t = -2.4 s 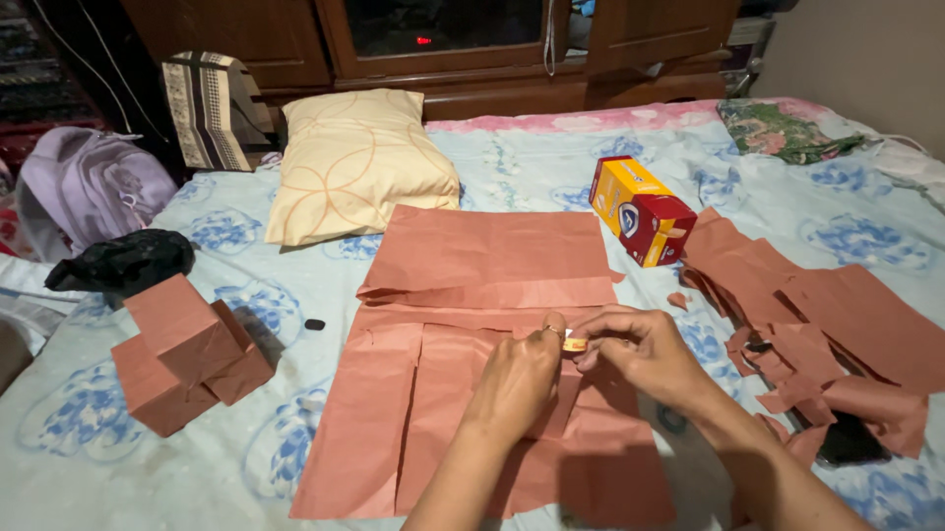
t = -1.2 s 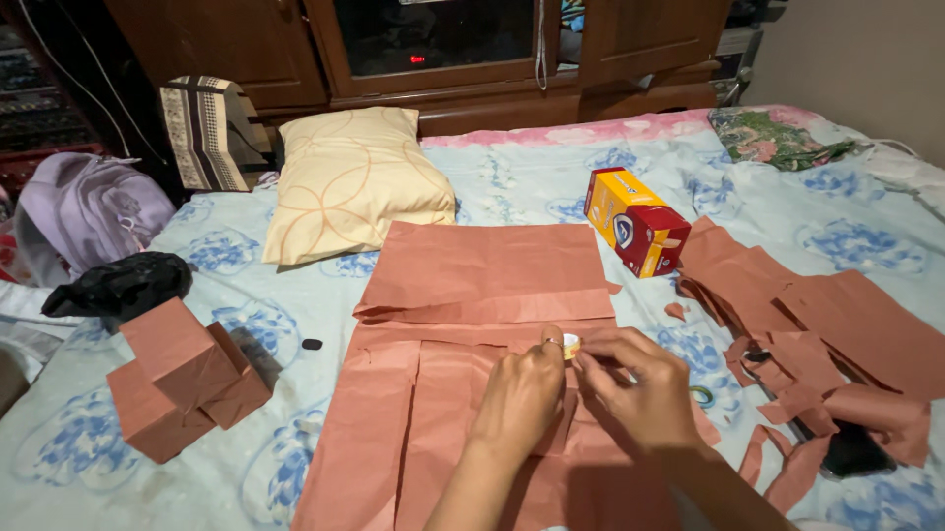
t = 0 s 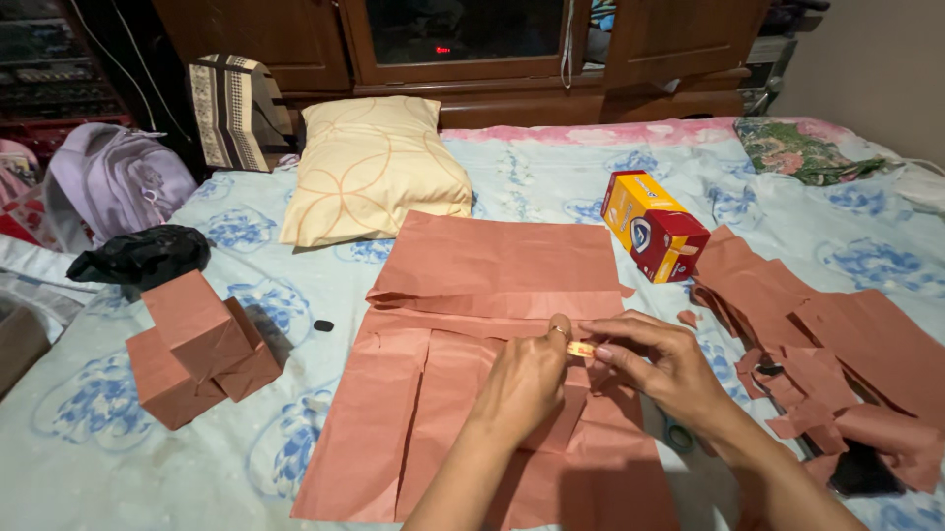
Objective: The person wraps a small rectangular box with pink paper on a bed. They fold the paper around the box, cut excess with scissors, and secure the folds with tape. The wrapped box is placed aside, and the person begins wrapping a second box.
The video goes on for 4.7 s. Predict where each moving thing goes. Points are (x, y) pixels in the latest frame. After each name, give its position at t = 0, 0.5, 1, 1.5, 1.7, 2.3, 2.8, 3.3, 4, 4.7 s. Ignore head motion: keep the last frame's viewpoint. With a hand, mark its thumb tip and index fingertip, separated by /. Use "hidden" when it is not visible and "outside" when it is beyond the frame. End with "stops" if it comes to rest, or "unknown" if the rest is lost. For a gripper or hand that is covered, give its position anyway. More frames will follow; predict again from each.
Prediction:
small roll of tape: (580, 350) (579, 350) hidden hidden hidden (607, 337) (611, 342) (601, 361) (590, 364) (592, 359)
left hand: (550, 359)/(556, 339) (549, 365)/(557, 348) (574, 346)/(561, 326) (573, 342)/(561, 337) (571, 339)/(559, 333) (566, 334)/(556, 331) (547, 366)/(547, 305) (568, 369)/(549, 349) (564, 373)/(543, 354) (570, 373)/(553, 361)
right hand: (603, 355)/(588, 334) (604, 357)/(600, 358) (600, 335)/(596, 331) (587, 345)/(578, 332) (581, 341)/(574, 320) (576, 333)/(573, 336) (592, 350)/(593, 358) (575, 351)/(580, 356) (566, 354)/(573, 358) (568, 357)/(577, 352)

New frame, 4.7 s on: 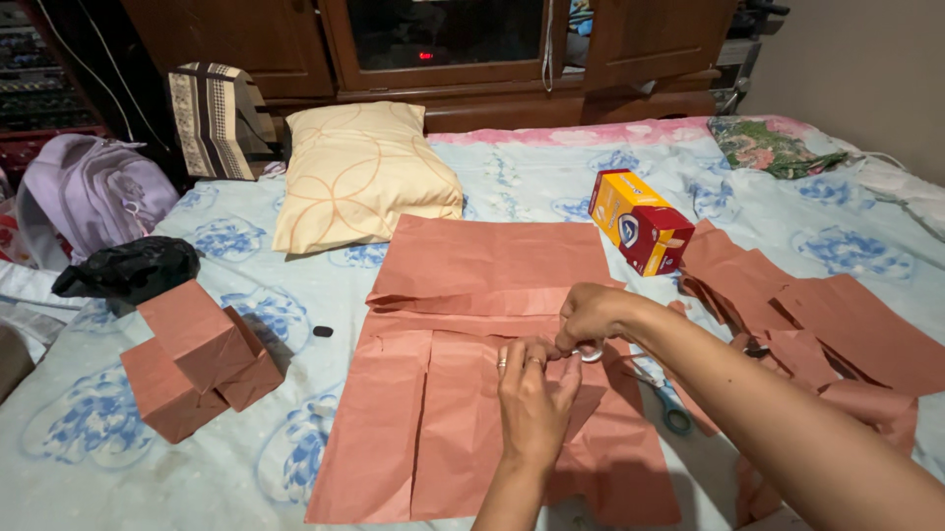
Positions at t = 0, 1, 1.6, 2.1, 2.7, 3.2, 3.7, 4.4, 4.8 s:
small box wrapped in pink paper: (582, 401) (576, 396) (575, 395) (571, 393) (567, 390) (580, 391) (581, 391) (576, 396) (562, 398)
left hand: (571, 363)/(555, 352) (580, 359)/(561, 345) (575, 359)/(561, 353) (568, 355)/(555, 352) (550, 352)/(543, 347) (573, 355)/(565, 349) (587, 382)/(572, 349) (569, 375)/(568, 352) (582, 333)/(567, 322)
right hand: (566, 350)/(575, 345) (580, 349)/(584, 351) (571, 348)/(569, 320) (580, 341)/(580, 344) (584, 353)/(575, 350) (591, 346)/(577, 346) (590, 348)/(586, 342) (682, 347)/(675, 349) (668, 421)/(664, 385)

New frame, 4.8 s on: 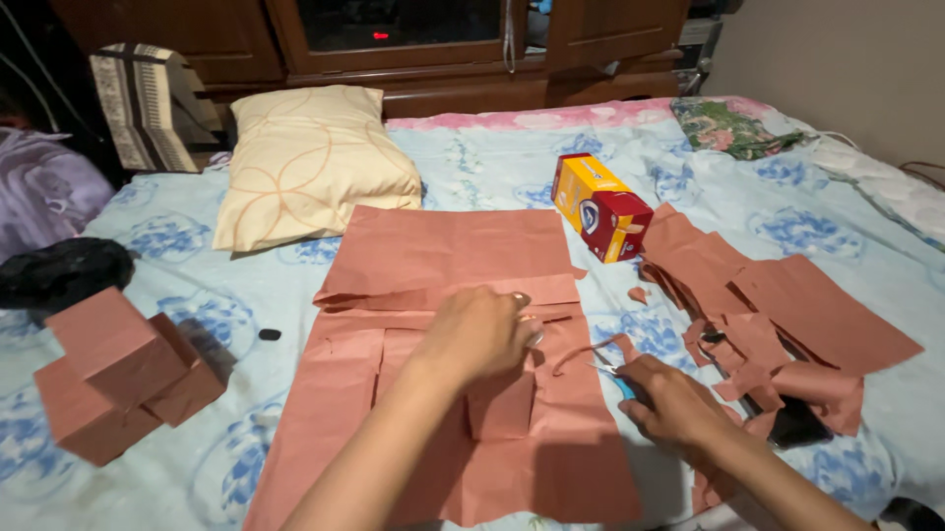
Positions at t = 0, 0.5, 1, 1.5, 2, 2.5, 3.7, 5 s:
small roll of tape: (530, 333) (533, 333) (532, 331) hidden hidden hidden hidden (577, 317)
blue-handled scissors: (622, 381) (645, 399) (692, 407) (576, 401) (556, 392) (561, 394) (638, 418) (638, 418)
left hand: (532, 325)/(517, 315) (530, 324)/(514, 307) (523, 325)/(512, 314) (526, 327)/(526, 315) (523, 327)/(526, 318) (526, 327)/(525, 322) (542, 330)/(530, 311) (536, 338)/(539, 342)
right hand: (626, 408)/(623, 372) (668, 409)/(637, 378) (713, 419)/(678, 375) (598, 424)/(597, 400) (572, 413)/(582, 404) (573, 411)/(581, 403) (557, 344)/(549, 309) (589, 323)/(581, 303)

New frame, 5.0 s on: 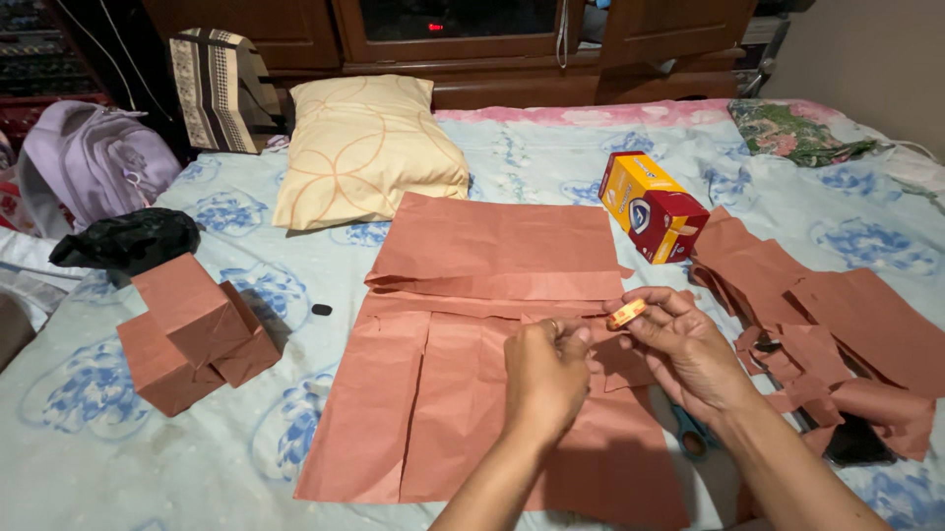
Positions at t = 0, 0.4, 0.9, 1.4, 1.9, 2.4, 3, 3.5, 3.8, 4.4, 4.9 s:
small box wrapped in pink paper: (588, 378) (588, 378) (588, 378) (588, 378) (588, 378) (588, 378) (588, 378) (588, 378) (588, 378) (600, 433) (675, 433)
small roll of tape: (626, 313) (625, 311) (614, 314) (565, 329) (425, 404) (277, 473) hidden hidden hidden (343, 470) (343, 470)
left hand: (586, 330)/(588, 334) (600, 326)/(604, 332) (591, 328)/(591, 336) (518, 341)/(520, 352) (393, 381)/(389, 400) (290, 446)/(270, 449) (279, 436)/(268, 432) (261, 395)/(270, 408) (310, 358)/(298, 354) (536, 332)/(539, 318) (570, 407)/(555, 345)
right hand: (638, 319)/(631, 300) (637, 322)/(632, 300) (627, 327)/(622, 304) (585, 336)/(582, 319) (469, 408)/(439, 381) (327, 460)/(287, 459) (310, 456)/(285, 457) (314, 452)/(286, 446) (339, 392)/(307, 369) (607, 340)/(584, 327) (574, 392)/(570, 349)

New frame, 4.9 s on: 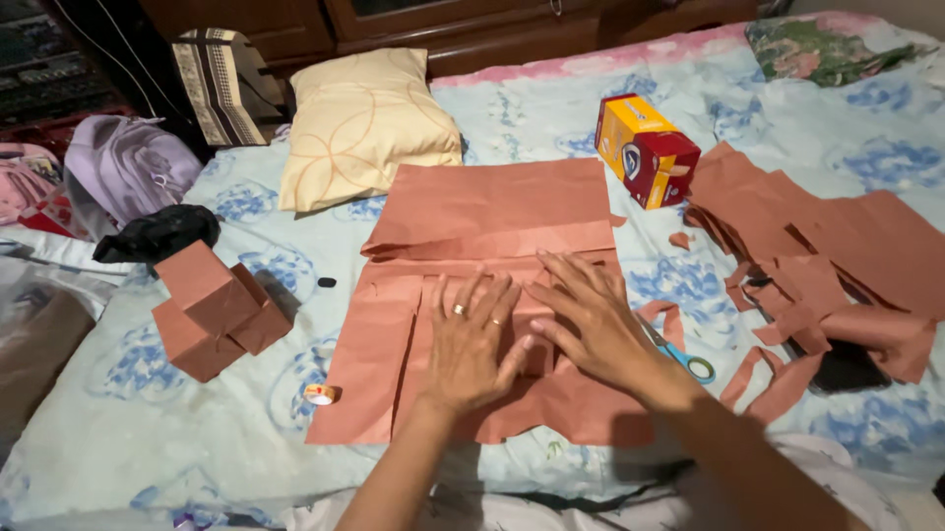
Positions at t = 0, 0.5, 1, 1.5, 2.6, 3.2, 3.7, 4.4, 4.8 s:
small box wrapped in pink paper: (529, 327) (530, 310) (524, 295) (520, 286) (527, 275) (533, 257) (533, 254) (532, 253) (534, 243)
left hand: (532, 339)/(514, 282) (525, 318)/(517, 256) (495, 312)/(493, 240) (478, 322)/(456, 259) (493, 310)/(462, 252) (471, 249)/(471, 286) (467, 247)/(476, 261) (464, 248)/(477, 272) (465, 243)/(476, 284)
right hand: (537, 326)/(533, 286) (541, 341)/(556, 259) (553, 343)/(555, 290) (556, 320)/(559, 255) (560, 295)/(570, 234) (593, 240)/(575, 249) (594, 238)/(575, 252) (597, 232)/(576, 258) (599, 228)/(593, 260)

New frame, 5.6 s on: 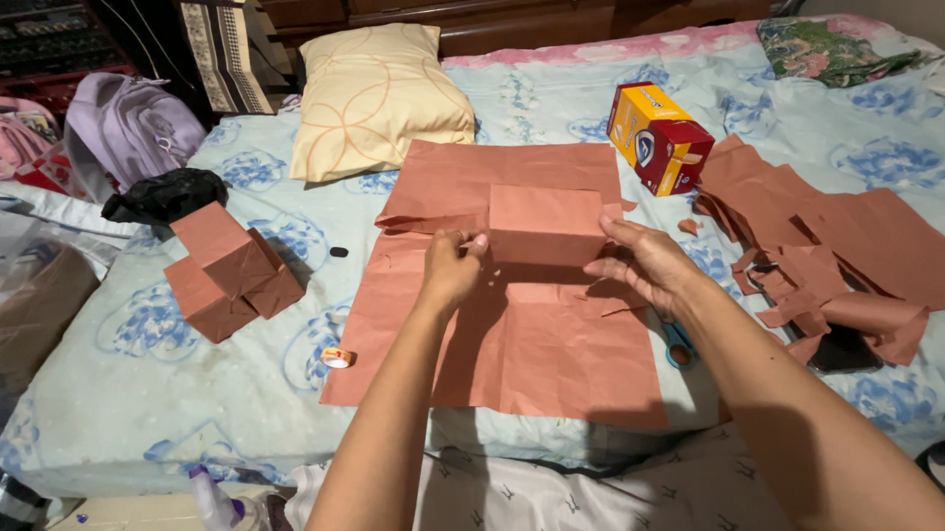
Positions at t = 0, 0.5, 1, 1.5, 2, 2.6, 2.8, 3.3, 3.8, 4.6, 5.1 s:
small box wrapped in pink paper: (545, 226) (544, 227) (543, 228) (526, 220) (533, 239) (545, 231) (547, 228) (540, 220) (525, 212) (555, 224) (560, 224)
left hand: (482, 235)/(477, 236) (485, 218)/(472, 248) (481, 218)/(471, 250) (479, 235)/(476, 243) (492, 261)/(509, 261) (505, 256)/(512, 253) (506, 254)/(512, 250) (496, 245)/(494, 239) (484, 221)/(469, 212) (583, 263)/(523, 214) (579, 276)/(518, 214)
right hand: (608, 215)/(598, 230) (618, 209)/(598, 240) (619, 211)/(603, 248) (600, 218)/(584, 209) (557, 252)/(578, 212) (563, 247)/(582, 211) (566, 245)/(584, 214) (587, 238)/(598, 205) (593, 227)/(578, 229) (585, 234)/(560, 228) (570, 253)/(546, 243)

